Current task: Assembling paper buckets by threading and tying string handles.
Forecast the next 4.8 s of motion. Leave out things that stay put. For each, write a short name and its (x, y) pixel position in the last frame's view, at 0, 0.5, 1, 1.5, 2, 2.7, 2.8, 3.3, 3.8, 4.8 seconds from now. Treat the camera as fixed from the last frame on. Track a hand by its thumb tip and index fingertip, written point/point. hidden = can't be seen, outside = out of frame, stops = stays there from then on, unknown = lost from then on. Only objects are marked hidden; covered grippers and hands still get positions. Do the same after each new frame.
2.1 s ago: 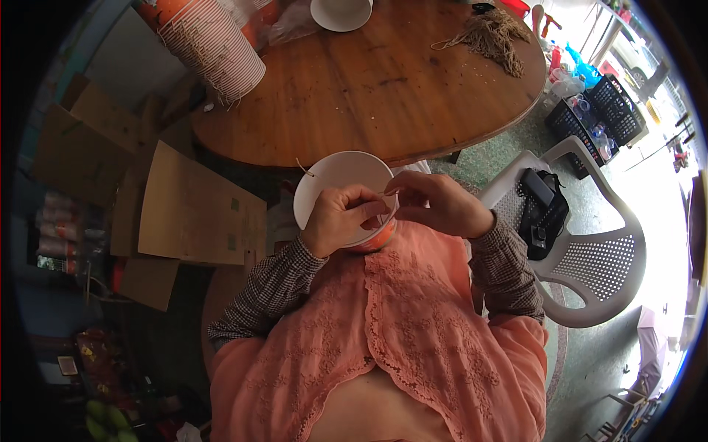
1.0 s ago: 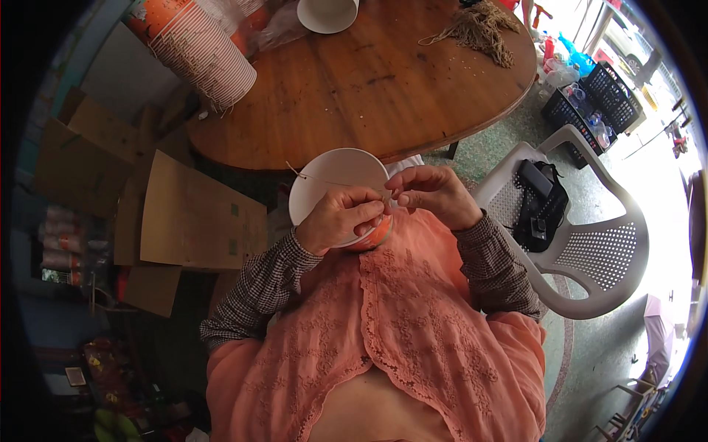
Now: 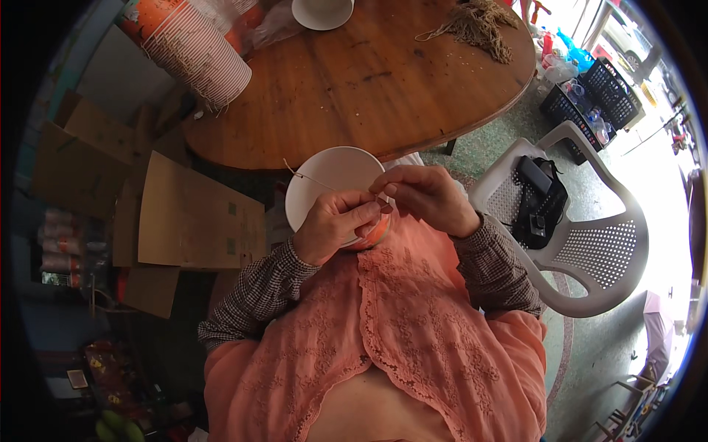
left hand: (377, 207)/(388, 211) (369, 202)/(378, 204) (365, 201)/(363, 201) (365, 202)/(370, 205) (363, 193)/(370, 203) (364, 185)/(372, 196) (365, 187)/(374, 197) (364, 204)/(366, 200) (358, 212)/(357, 212) (365, 221)/(361, 206)
right hand: (390, 195)/(384, 192) (388, 205)/(387, 200) (389, 210)/(388, 203) (385, 206)/(383, 198) (382, 212)/(373, 198) (381, 204)/(384, 185) (384, 202)/(385, 184) (377, 192)/(372, 191) (378, 195)/(377, 194) (380, 173)/(378, 176)

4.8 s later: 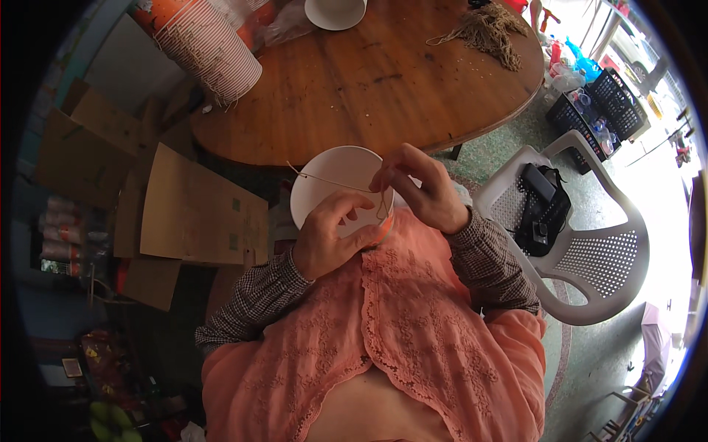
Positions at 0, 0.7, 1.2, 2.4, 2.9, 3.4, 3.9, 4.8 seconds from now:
orange paper bucket: (342, 196) (352, 196) (357, 197) (325, 93) (321, 53) outside (159, 2) (161, 1)
twine string: (352, 188) (365, 183) (359, 196) (332, 113) (326, 79) hidden hidden hidden
left hand: (372, 221)/(368, 206) (362, 185)/(360, 179) (327, 177)/(319, 177) (298, 140)/(283, 124) (287, 83)/(289, 68) (126, 9)/(130, 6) (151, 29)/(154, 33) (303, 32)/(290, 22)
right hand: (388, 174)/(387, 177) (378, 198)/(376, 193) (408, 220)/(408, 216) (371, 124)/(380, 105) (362, 71)/(361, 53) (367, 51)/(365, 40) (363, 72)/(360, 63) (376, 28)/(381, 23)

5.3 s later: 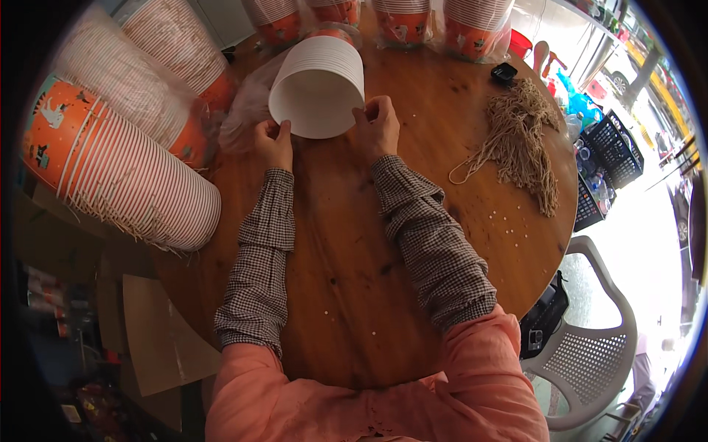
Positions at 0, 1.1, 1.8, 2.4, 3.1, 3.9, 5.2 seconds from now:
orange paper bucket: (317, 99) (333, 152) (333, 152) (417, 127) (274, 171) stops
twine string: hidden hidden (411, 232) (380, 249) stops
round wooden table: (348, 188) (348, 188) (348, 188) (348, 188) (348, 188) (351, 189) (361, 196)
left hand: (288, 120)/(277, 123) (294, 211)/(292, 206) (332, 236)/(358, 238) (363, 256)/(361, 252) (318, 287)/(298, 255) (203, 314)/(217, 300) unknown
right hand: (356, 113)/(368, 111) (450, 180)/(456, 176) (342, 254)/(347, 247) (399, 178)/(403, 179) (423, 203)/(423, 183) (562, 221)/(548, 213) (563, 242)/(550, 233)

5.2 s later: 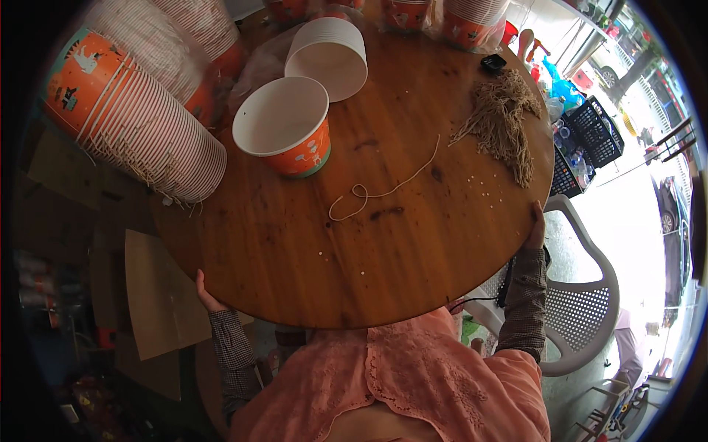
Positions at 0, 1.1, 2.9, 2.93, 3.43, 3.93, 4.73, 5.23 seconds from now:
orange paper bucket: (284, 125) (284, 125) (304, 169) (305, 176) (341, 299) (340, 330) (304, 337) (361, 375)
twine string: (382, 194) (382, 194) (386, 192) (387, 193) (395, 191) (365, 241) (361, 329) (364, 344)
round wooden table: (354, 157) (352, 163) (344, 168) stops
right hand: (538, 202)/(526, 194) (541, 196)/(529, 190) (422, 144)/(419, 145) (424, 142)/(422, 143) (461, 139)/(457, 136) (393, 198)/(388, 196) (400, 250)/(389, 242) (368, 310)/(361, 301)

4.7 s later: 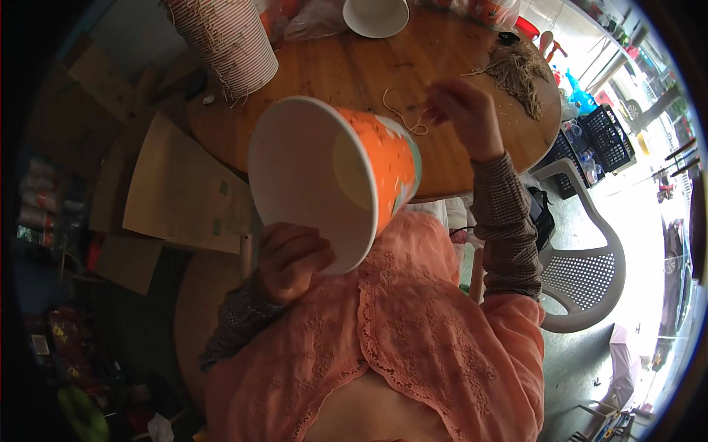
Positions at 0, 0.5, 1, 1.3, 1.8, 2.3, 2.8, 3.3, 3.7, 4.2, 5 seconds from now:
orange paper bucket: (332, 180) (390, 218) (392, 237) (392, 237) (392, 237) (371, 210) (374, 220) (370, 220) (364, 221) (382, 121) (371, 99)
twine string: (407, 122) (403, 112) (372, 131) (365, 129) (390, 156) (397, 175) (419, 153) (419, 154) (418, 155) (416, 122) (448, 141)
left hand: (324, 258)/(334, 248) (370, 287)/(377, 261) (379, 137)/(353, 141) (366, 133)/(357, 136) (373, 158)/(359, 142) (335, 207)/(351, 199) (340, 231)/(356, 223) (338, 271)/(341, 264) (365, 243)/(372, 227) (379, 164)/(383, 149) (369, 124)/(368, 101)
right hand: (437, 94)/(427, 93) (410, 125)/(403, 123) (387, 145)/(382, 137) (388, 141)/(387, 134) (393, 137)/(392, 137) (408, 162)/(406, 162) (403, 230)/(401, 224) (397, 236)/(393, 229) (390, 241)/(386, 233) (391, 194)/(395, 160) (400, 133)/(397, 116)

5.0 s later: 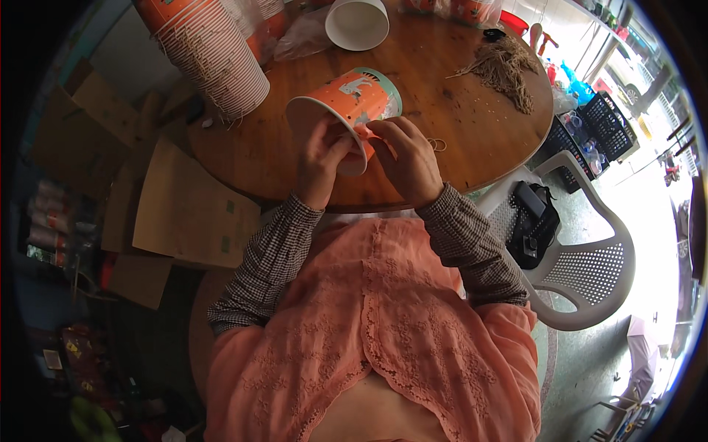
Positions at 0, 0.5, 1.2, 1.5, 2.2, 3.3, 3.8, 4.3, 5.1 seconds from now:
orange paper bucket: (345, 113) (356, 118) (385, 118) (397, 117) (394, 93) (409, 87) (387, 99) (355, 119) (346, 124)
twine string: (435, 145) (378, 150) (424, 165) (431, 142) (408, 156) (423, 155) (406, 154) (377, 156) (406, 136)
left hand: (348, 137)/(347, 115) (351, 163)/(366, 153) (414, 166)/(418, 160) (428, 170)/(432, 164) (391, 137)/(388, 138) (415, 152)/(408, 129) (376, 150)/(372, 139) (363, 174)/(357, 153) (358, 175)/(360, 169)
right hand: (378, 142)/(372, 126) (394, 134)/(391, 127) (444, 121)/(441, 111) (443, 116)/(441, 105) (402, 146)/(403, 136) (443, 127)/(439, 126) (399, 145)/(404, 142) (377, 173)/(381, 165) (374, 174)/(379, 163)

